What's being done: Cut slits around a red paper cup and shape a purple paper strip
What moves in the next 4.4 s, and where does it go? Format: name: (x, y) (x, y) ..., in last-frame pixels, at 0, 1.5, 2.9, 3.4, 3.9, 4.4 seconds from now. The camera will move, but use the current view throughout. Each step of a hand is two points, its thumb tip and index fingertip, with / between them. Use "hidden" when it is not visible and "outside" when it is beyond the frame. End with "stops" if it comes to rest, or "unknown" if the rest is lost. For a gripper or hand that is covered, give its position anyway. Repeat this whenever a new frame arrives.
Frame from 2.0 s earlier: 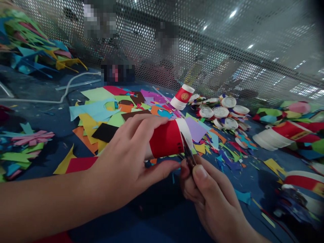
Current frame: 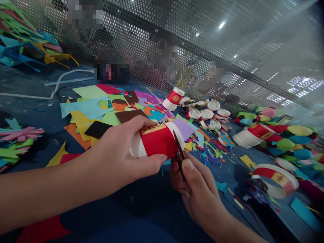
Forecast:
red and white paper cup: (157, 142) (157, 140) (156, 138) (158, 138) (162, 137) (166, 135)
small thread snips: (180, 151) (179, 151) (180, 150) (181, 151) (185, 153) (189, 153)
left hand: (166, 155)/(159, 135) (158, 150)/(155, 117) (154, 149)/(158, 116) (153, 147)/(161, 114) (155, 148)/(168, 114) (175, 157)/(171, 107)
right hand: (180, 155)/(173, 172) (184, 155)/(173, 175) (184, 152)/(173, 173) (184, 153)/(172, 173) (191, 156)/(176, 176) (192, 157)/(178, 175)

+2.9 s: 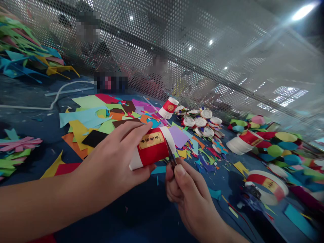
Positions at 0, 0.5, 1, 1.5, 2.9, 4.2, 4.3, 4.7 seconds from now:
red and white paper cup: (151, 147) (152, 146) (156, 146) (158, 145) (157, 149) (156, 150) stops
small thread snips: (172, 158) (174, 159) (176, 161) (180, 161) (182, 163) (181, 160) (181, 160) (178, 159)
left hand: (149, 158)/(152, 127) (148, 156)/(155, 124) (149, 157)/(160, 126) (165, 165)/(162, 120) (166, 167)/(155, 141) (167, 167)/(151, 139) stops
right hand: (176, 160)/(167, 181) (176, 161)/(166, 181) (181, 164)/(169, 184) (182, 165)/(171, 182) (188, 167)/(173, 181) (183, 164)/(174, 185) (183, 163)/(177, 187) (182, 164)/(172, 184)

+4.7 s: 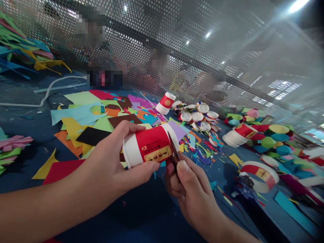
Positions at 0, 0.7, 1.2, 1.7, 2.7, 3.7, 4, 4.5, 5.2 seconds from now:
left hand: (160, 161)/(148, 135) (160, 160)/(145, 133) (154, 159)/(147, 129) (152, 160)/(145, 130) (153, 158)/(149, 129) (151, 156)/(149, 129) (149, 156)/(149, 129) stops

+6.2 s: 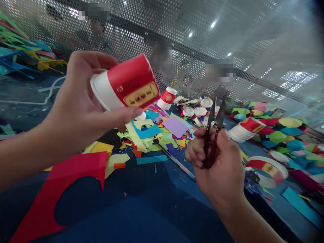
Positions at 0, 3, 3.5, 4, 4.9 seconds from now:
small thread snips: (213, 134) (201, 148) (201, 151) (200, 153) (200, 153)
left hand: (142, 118)/(115, 71) (82, 174)/(99, 136) (82, 156)/(98, 134) (129, 128)/(122, 122) (152, 94)/(150, 86)
right hand: (215, 123)/(197, 135) (196, 150)/(200, 147) (174, 126)/(175, 120) (181, 115)/(181, 110) (176, 91)/(176, 90)

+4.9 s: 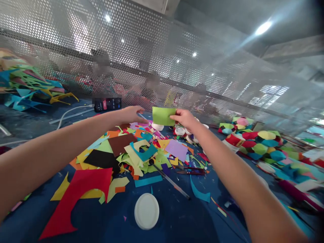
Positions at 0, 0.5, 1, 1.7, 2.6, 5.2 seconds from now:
green paper sheet: (164, 116) (164, 115) (239, 235) (197, 231) stops
purple paper sheet: (177, 149) (177, 149) (177, 149) (177, 149) (187, 153) hidden
left hand: (146, 120)/(144, 113) (156, 112)/(155, 111) (143, 137)/(143, 134) (160, 141)/(158, 137) (173, 153)/(172, 147) (52, 188)/(71, 162)
right hand: (166, 116)/(166, 115) (171, 117)/(173, 118) (247, 221)/(241, 182) outside/(195, 230) outside/(188, 226) (203, 171)/(197, 166)

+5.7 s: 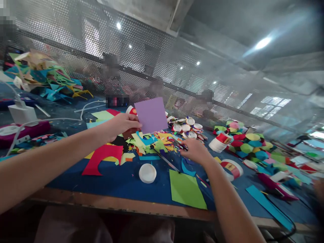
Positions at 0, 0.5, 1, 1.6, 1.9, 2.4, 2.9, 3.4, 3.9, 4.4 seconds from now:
small thread snips: (181, 145) (198, 135) (177, 125) (178, 130) (182, 133) (184, 133) (185, 133) stops
purple paper sheet: (151, 115) (157, 98) (167, 95) (169, 97) (175, 109) (177, 109) (178, 108) stops
left hand: (144, 123)/(141, 127) (151, 103)/(154, 107) (154, 96)/(154, 97) (165, 110)/(163, 108) (168, 121)/(166, 119) (169, 122)/(168, 121) stops
right hand: (178, 148)/(180, 145) (195, 123)/(190, 132) (180, 118)/(173, 127) (183, 128)/(171, 131) (182, 130)/(175, 139) (186, 130)/(175, 140) (186, 130)/(175, 140) (187, 130)/(177, 140) (188, 130)/(180, 142) (190, 131)/(177, 142)

